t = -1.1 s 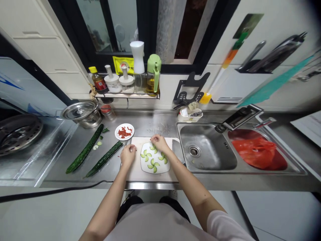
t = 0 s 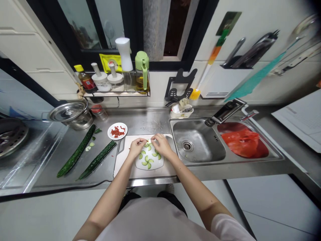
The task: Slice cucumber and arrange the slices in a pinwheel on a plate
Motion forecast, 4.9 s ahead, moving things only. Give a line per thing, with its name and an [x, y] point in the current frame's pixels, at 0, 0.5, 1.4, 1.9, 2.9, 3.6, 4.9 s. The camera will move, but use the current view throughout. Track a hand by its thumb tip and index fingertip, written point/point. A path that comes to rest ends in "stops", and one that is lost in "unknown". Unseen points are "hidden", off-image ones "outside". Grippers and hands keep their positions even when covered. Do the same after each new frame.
left hand: [147, 139]/[147, 142] [147, 140]/[147, 141] [147, 143]/[147, 144] [147, 144]/[147, 144] [146, 144]/[146, 143] [143, 143]/[143, 144] [129, 149]/[130, 149]
right hand: [153, 140]/[151, 141] [150, 140]/[149, 142] [150, 144]/[150, 145] [167, 128]/[160, 130] [150, 143]/[151, 143] [153, 140]/[154, 142] [158, 161]/[158, 163]

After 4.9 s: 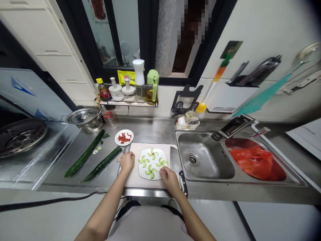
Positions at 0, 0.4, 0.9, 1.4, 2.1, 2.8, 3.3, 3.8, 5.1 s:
small red chili piece: hidden [146, 152] [156, 153] [157, 153] [159, 158] [161, 162] [161, 162] [161, 162] hidden
left hand: [133, 156]/[134, 156] [145, 153]/[146, 154] [154, 153]/[154, 154] [154, 155]/[156, 153] [158, 161]/[158, 161] [160, 162]/[160, 162] [160, 162]/[160, 163] [160, 162]/[160, 162] [138, 164]/[139, 163]
right hand: [161, 171]/[161, 174] [160, 160]/[159, 162] [159, 154]/[157, 153] [160, 154]/[159, 156] [163, 163]/[163, 163] [163, 163]/[162, 164] [164, 163]/[163, 163] [164, 162]/[164, 162] [143, 145]/[141, 145]

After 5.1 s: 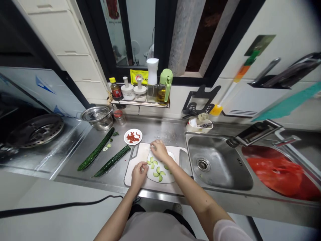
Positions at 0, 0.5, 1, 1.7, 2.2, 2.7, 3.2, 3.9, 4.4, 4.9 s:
small red chili piece: hidden hidden hidden [139, 135] [144, 152] [149, 162] [153, 162] [152, 163] hidden hidden
left hand: [147, 166]/[147, 164] [145, 166]/[144, 164] [141, 166]/[140, 165] [142, 166]/[142, 165] [141, 158]/[141, 158] [148, 162]/[148, 163] [150, 162]/[150, 163] [151, 166]/[152, 164] [154, 171]/[154, 170] [156, 172]/[155, 171]
right hand: [151, 146]/[150, 146] [137, 138]/[135, 138] [136, 136]/[135, 137] [141, 135]/[140, 137] [145, 151]/[144, 152] [150, 162]/[149, 163] [155, 163]/[154, 162] [159, 166]/[159, 168] [160, 173]/[160, 175] [159, 172]/[160, 174]

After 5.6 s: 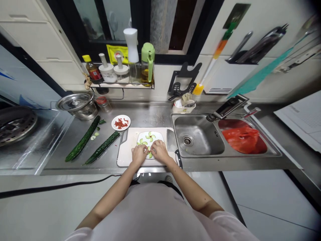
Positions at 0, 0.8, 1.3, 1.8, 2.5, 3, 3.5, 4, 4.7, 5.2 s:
small red chili piece: hidden hidden hidden hidden hidden hidden [136, 125] [138, 142] stops
left hand: [148, 150]/[147, 149] [144, 149]/[144, 149] [138, 147]/[137, 147] [138, 146]/[138, 147] [135, 146]/[135, 146] [131, 147]/[132, 147] [134, 144]/[135, 145] [138, 142]/[139, 145] [141, 140]/[141, 142] [138, 142]/[138, 142]
right hand: [152, 150]/[151, 150] [153, 146]/[153, 147] [151, 138]/[151, 138] [134, 126]/[133, 127] [126, 122]/[126, 121] [126, 119]/[125, 120] [136, 125]/[136, 127] [140, 142]/[139, 143] [143, 140]/[143, 141] [144, 141]/[144, 143]

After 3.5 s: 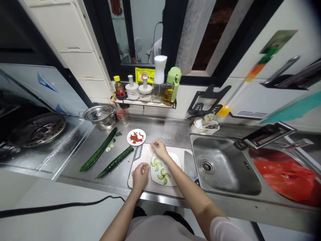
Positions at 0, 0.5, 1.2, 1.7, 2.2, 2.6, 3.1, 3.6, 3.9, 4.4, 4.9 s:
small red chili piece: [151, 144] [153, 165] [156, 163] [153, 163] hidden hidden hidden hidden hidden [156, 165] [156, 165]
left hand: [147, 166]/[148, 166] [153, 165]/[153, 168] [156, 163]/[156, 165] [151, 163]/[151, 163] [155, 164]/[154, 163] [154, 164]/[154, 164] [153, 164]/[153, 164] [153, 163]/[153, 163] [152, 163]/[152, 163] [148, 169]/[147, 165] [151, 175]/[151, 170]
right hand: [151, 144]/[151, 145] [154, 165]/[153, 166] [158, 164]/[158, 165] [158, 163]/[158, 165] [157, 163]/[157, 164] [157, 163]/[157, 164] [157, 162]/[157, 163] [157, 163]/[157, 164] [160, 160]/[159, 161] [184, 171]/[182, 169] [178, 181]/[180, 176]

